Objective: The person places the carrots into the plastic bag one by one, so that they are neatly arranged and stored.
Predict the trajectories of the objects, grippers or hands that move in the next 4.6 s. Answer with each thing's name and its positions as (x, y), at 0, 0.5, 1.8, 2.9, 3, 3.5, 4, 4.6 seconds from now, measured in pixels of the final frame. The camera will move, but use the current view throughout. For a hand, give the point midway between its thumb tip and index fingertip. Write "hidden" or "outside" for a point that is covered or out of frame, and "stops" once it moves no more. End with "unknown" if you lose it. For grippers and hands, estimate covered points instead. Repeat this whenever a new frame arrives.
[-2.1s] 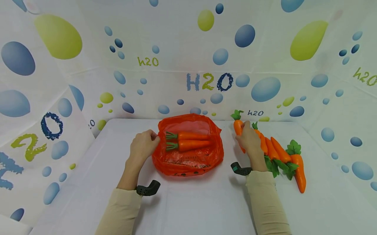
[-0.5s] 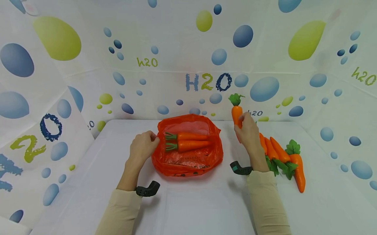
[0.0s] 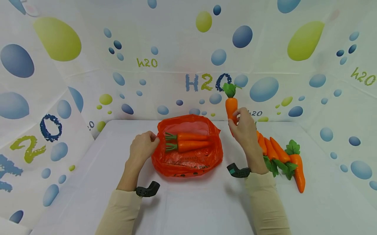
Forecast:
orange carrot with broad green leaves: (232, 112) (223, 112) (189, 132) (191, 150) (191, 151) stops
right hand: (228, 117) (221, 113) (187, 133) (188, 151) (188, 151) (189, 153) (186, 152) (192, 136)

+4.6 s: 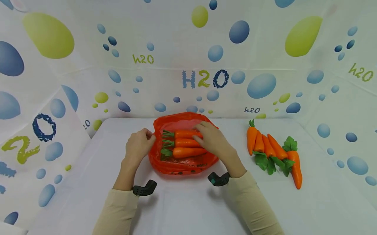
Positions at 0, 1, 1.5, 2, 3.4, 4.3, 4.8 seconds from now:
orange carrot with short green leaves: (252, 139) hidden hidden hidden (245, 134) (242, 128) (240, 123)
right hand: (189, 134) (239, 125) (245, 131) (246, 134) (242, 137) (239, 130) (237, 125)

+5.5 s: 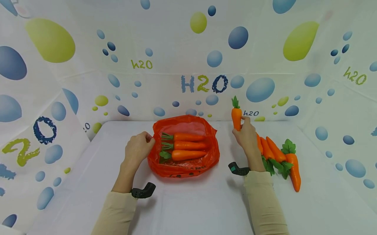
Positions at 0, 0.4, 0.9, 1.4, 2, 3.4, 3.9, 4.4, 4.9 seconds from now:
orange carrot with short green leaves: (237, 120) (234, 116) (230, 111) (220, 111) (202, 118) (184, 147) (185, 154) (185, 159) (185, 164)
right hand: (234, 123) (231, 119) (228, 115) (217, 114) (199, 120) (184, 150) (185, 158) (186, 162) (186, 164)

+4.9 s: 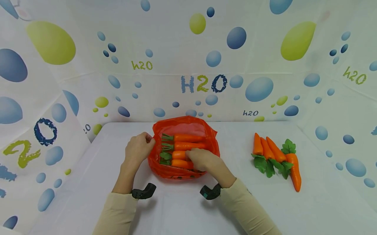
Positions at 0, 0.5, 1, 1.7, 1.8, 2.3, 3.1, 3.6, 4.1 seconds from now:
right hand: (186, 165) (187, 164) (186, 161) (187, 151) (187, 150) (189, 146) (193, 142) stops

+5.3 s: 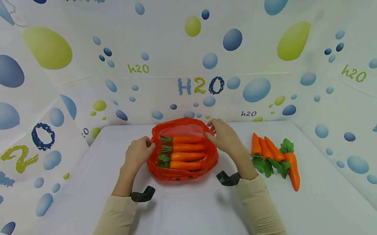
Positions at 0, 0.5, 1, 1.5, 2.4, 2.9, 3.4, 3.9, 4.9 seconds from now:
slim orange carrot with long green leaves: (256, 145) (256, 145) hidden hidden hidden hidden hidden (245, 144) (241, 133)
right hand: (203, 130) (220, 123) (230, 125) (235, 131) (242, 139) (244, 144) (242, 146) (241, 144) (237, 136)

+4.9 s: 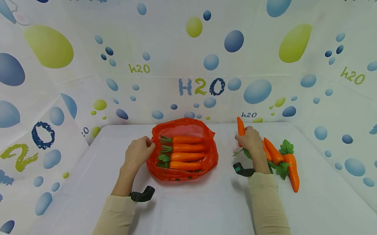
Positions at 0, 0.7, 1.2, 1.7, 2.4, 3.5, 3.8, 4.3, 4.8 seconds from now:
slim orange carrot with long green leaves: (242, 131) (239, 123) (237, 119) (237, 117) (235, 117) (235, 117) (234, 117) (231, 114) (223, 112)
right hand: (237, 134) (234, 128) (233, 124) (232, 123) (230, 124) (231, 123) (230, 123) (227, 122) (219, 120)

